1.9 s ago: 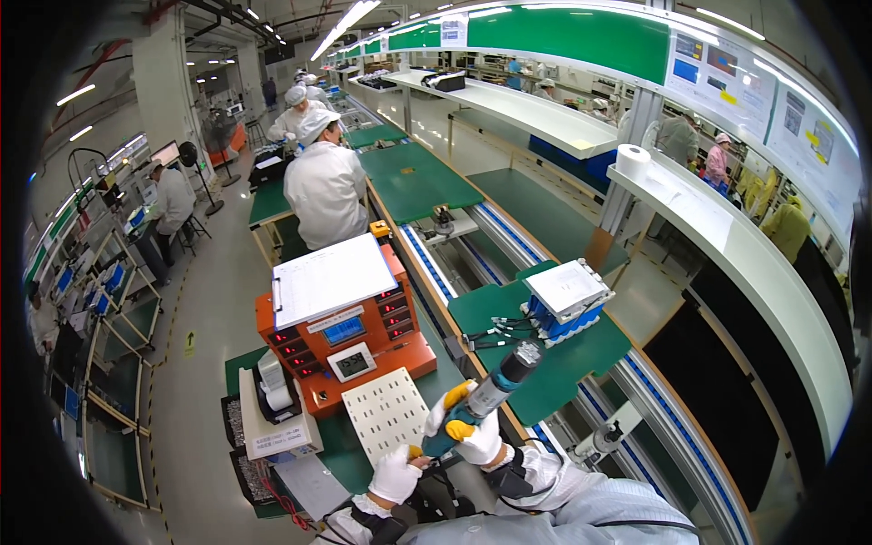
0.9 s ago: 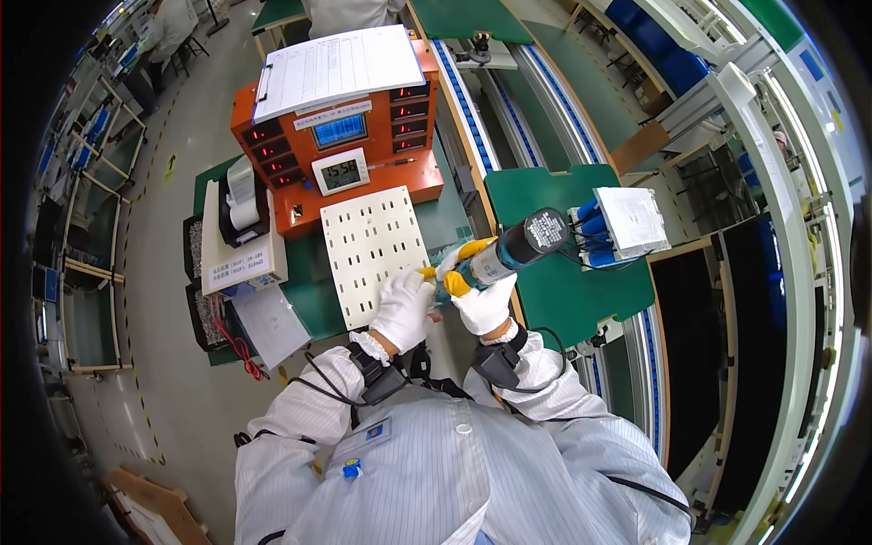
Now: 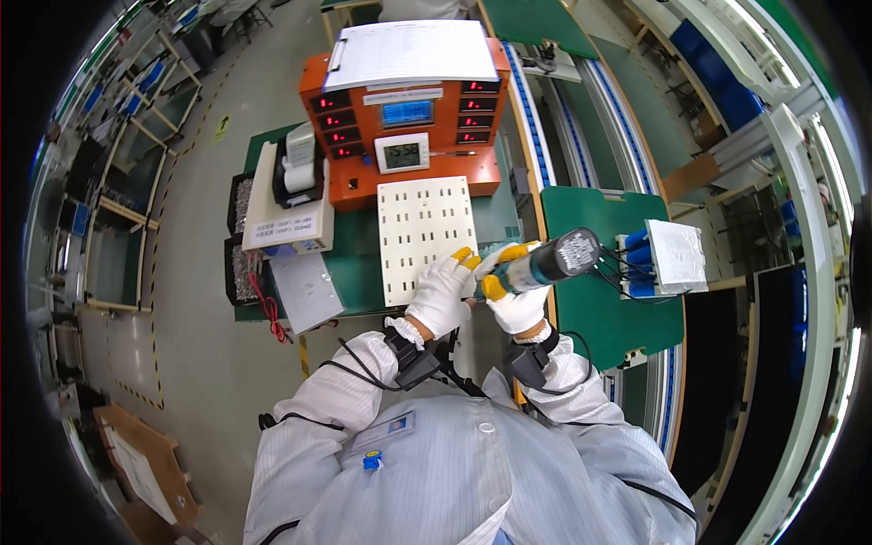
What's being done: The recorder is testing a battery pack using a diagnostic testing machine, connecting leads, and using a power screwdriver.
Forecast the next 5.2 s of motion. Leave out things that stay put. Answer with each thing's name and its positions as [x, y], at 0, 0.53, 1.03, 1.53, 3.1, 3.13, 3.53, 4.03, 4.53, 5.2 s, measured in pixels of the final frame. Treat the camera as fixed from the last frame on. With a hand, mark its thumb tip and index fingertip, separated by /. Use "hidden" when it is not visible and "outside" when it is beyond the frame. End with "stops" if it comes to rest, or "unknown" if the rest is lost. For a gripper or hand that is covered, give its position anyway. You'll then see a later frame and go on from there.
teal power screwdriver: [529, 270] [548, 256] [523, 257] [462, 269] [451, 252] [447, 249] [432, 257] [432, 270] [428, 276] [423, 296]
left hand: [468, 297]/[472, 262] [295, 266]/[290, 251] [258, 280]/[261, 278] [284, 275]/[278, 271] [388, 310]/[389, 297] [386, 310]/[387, 296] [400, 317]/[388, 297] [336, 304]/[329, 275] [260, 281]/[262, 275] [317, 272]/[318, 265]
right hand: [478, 280]/[494, 262] [512, 266]/[526, 227] [492, 260]/[505, 226] [485, 249]/[448, 223] [392, 274]/[398, 259] [391, 270]/[396, 255] [377, 294]/[386, 256] [387, 284]/[391, 282] [382, 279]/[398, 267] [442, 287]/[386, 264]

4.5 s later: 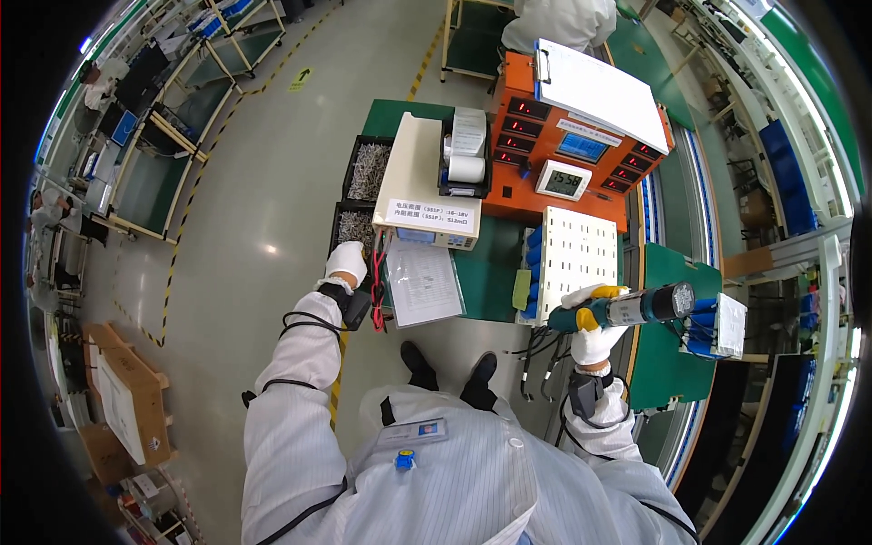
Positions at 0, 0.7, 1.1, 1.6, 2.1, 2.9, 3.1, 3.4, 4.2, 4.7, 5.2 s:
teal power screwdriver: [620, 311] [681, 335] [724, 319] [736, 274] [671, 232] [681, 226] [680, 221] [693, 220] [708, 242] [621, 200] [620, 204]
left hand: [357, 256]/[359, 250] [493, 276]/[493, 270] [579, 291]/[578, 283] [611, 286]/[612, 283] [586, 258]/[590, 248] [344, 254]/[342, 245] [347, 253]/[348, 246] [353, 229]/[349, 228] [558, 258]/[561, 253] [518, 256]/[531, 234] [374, 173]/[374, 161]
right hand: [582, 304]/[583, 294] [693, 331]/[651, 304] [736, 301]/[696, 300] [730, 272]/[707, 256] [639, 230]/[655, 216] [660, 221]/[659, 217] [662, 219]/[662, 214] [677, 216]/[685, 197] [702, 222]/[660, 239] [590, 199]/[592, 189] [579, 204]/[586, 197]

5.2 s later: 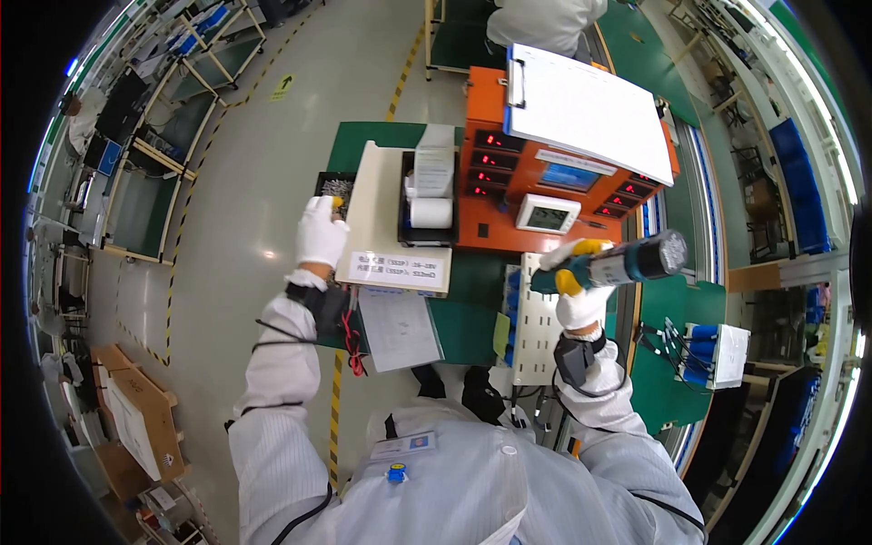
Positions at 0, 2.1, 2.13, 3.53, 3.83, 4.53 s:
teal power screwdriver: [606, 267] [706, 347] [707, 347] [688, 255] [678, 249] [665, 233]
left hand: [335, 219]/[334, 206] [513, 256]/[518, 253] [516, 256]/[520, 252] [558, 351]/[571, 312] stops
right hand: [556, 269]/[566, 257] [666, 347]/[681, 311] [667, 346]/[683, 311] [657, 256]/[667, 237] [648, 248]/[657, 233] [630, 241]/[640, 230]

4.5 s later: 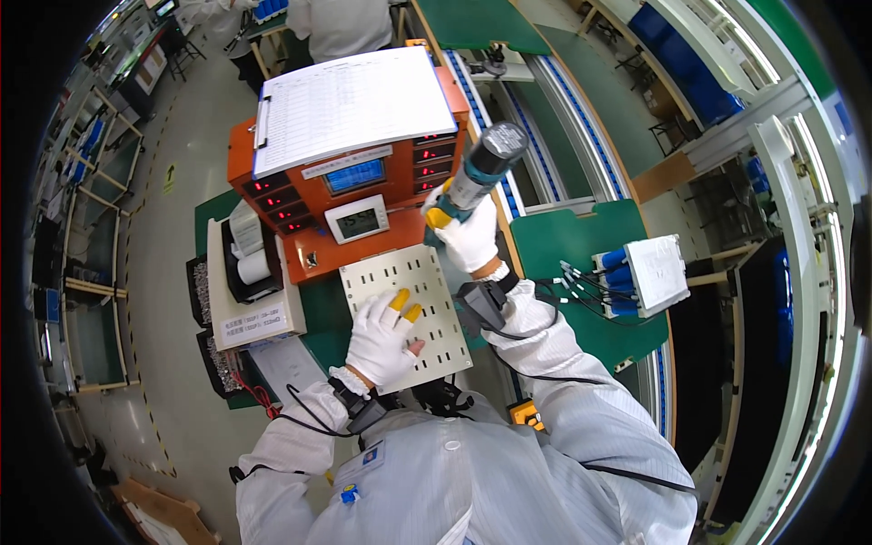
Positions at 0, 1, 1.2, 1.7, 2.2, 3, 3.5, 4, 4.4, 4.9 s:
teal power screwdriver: [470, 184] [468, 192] [390, 195] [360, 200] [360, 206] [337, 189] outside [845, 280] [800, 297] [806, 333]
left hand: [420, 344]/[418, 310] [420, 342]/[414, 316] [422, 340]/[411, 322] [422, 339]/[415, 322] [426, 335]/[427, 321] [413, 336]/[414, 309] [398, 328]/[400, 293] [400, 302]/[402, 268] [457, 140]/[443, 110] outside
right hand: [426, 213]/[438, 196] [402, 223]/[415, 196] [341, 236]/[352, 206] [320, 243]/[330, 218] [321, 248]/[335, 224] [308, 231]/[331, 204] [477, 103]/[491, 87] [827, 314]/[835, 316] [799, 330]/[810, 321] [448, 408]/[439, 311]

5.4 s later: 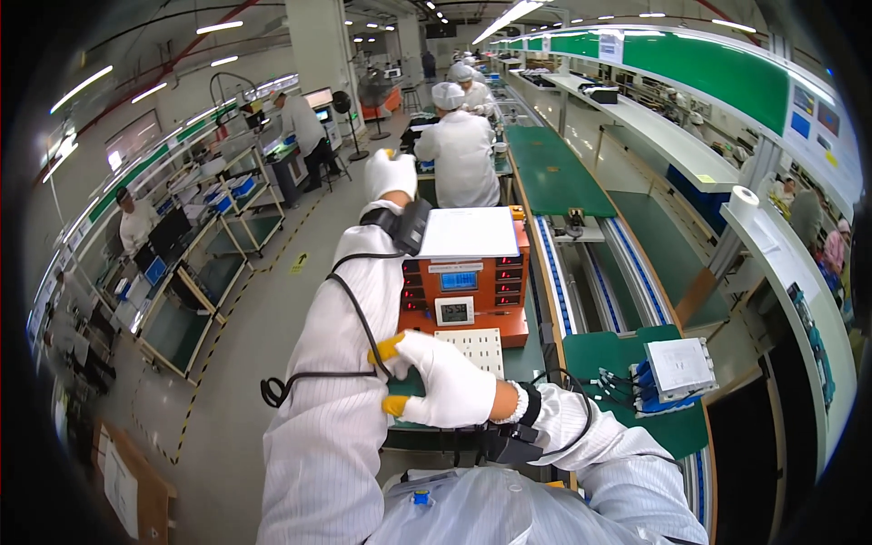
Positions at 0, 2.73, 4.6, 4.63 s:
left hand: [404, 157]/[396, 154] [357, 272]/[358, 259] [627, 403]/[634, 389] [627, 406]/[634, 391]
right hand: [387, 391]/[378, 347] [374, 503]/[327, 466] [585, 271]/[589, 270] [584, 271]/[588, 270]

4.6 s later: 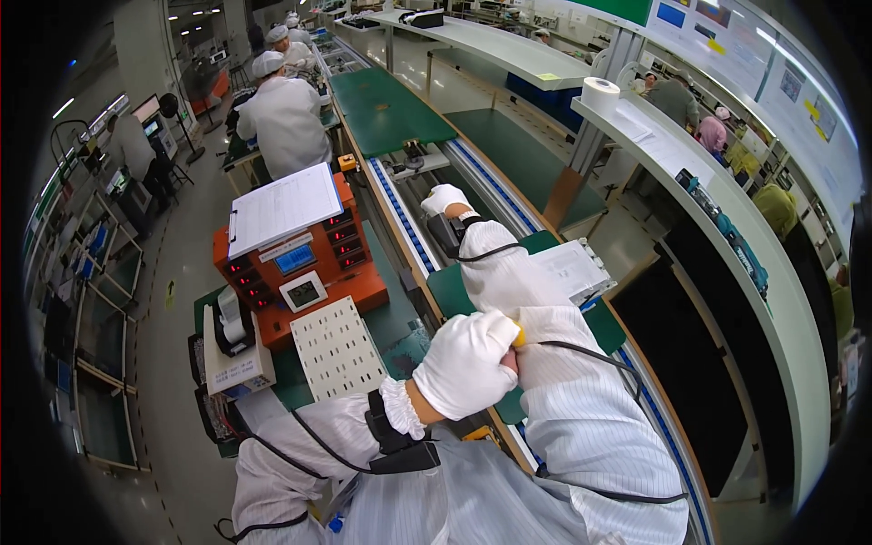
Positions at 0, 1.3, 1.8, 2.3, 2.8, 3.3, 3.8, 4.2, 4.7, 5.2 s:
left hand: [507, 357]/[508, 338] outside/[664, 526] outside/[571, 530] [239, 227]/[248, 226] [147, 243]/[160, 224] [150, 247]/[160, 232] [304, 409]/[296, 404] [222, 329]/[214, 329] [223, 298]/[219, 287] [234, 319]/[230, 303]
right hand: [425, 205]/[430, 202] [443, 238]/[443, 234] [456, 220]/[460, 214] [317, 349]/[306, 340] [273, 477]/[263, 466] [333, 479]/[321, 468] [392, 360]/[393, 349] [356, 332]/[353, 317] [253, 319]/[253, 307] [247, 312]/[243, 303]

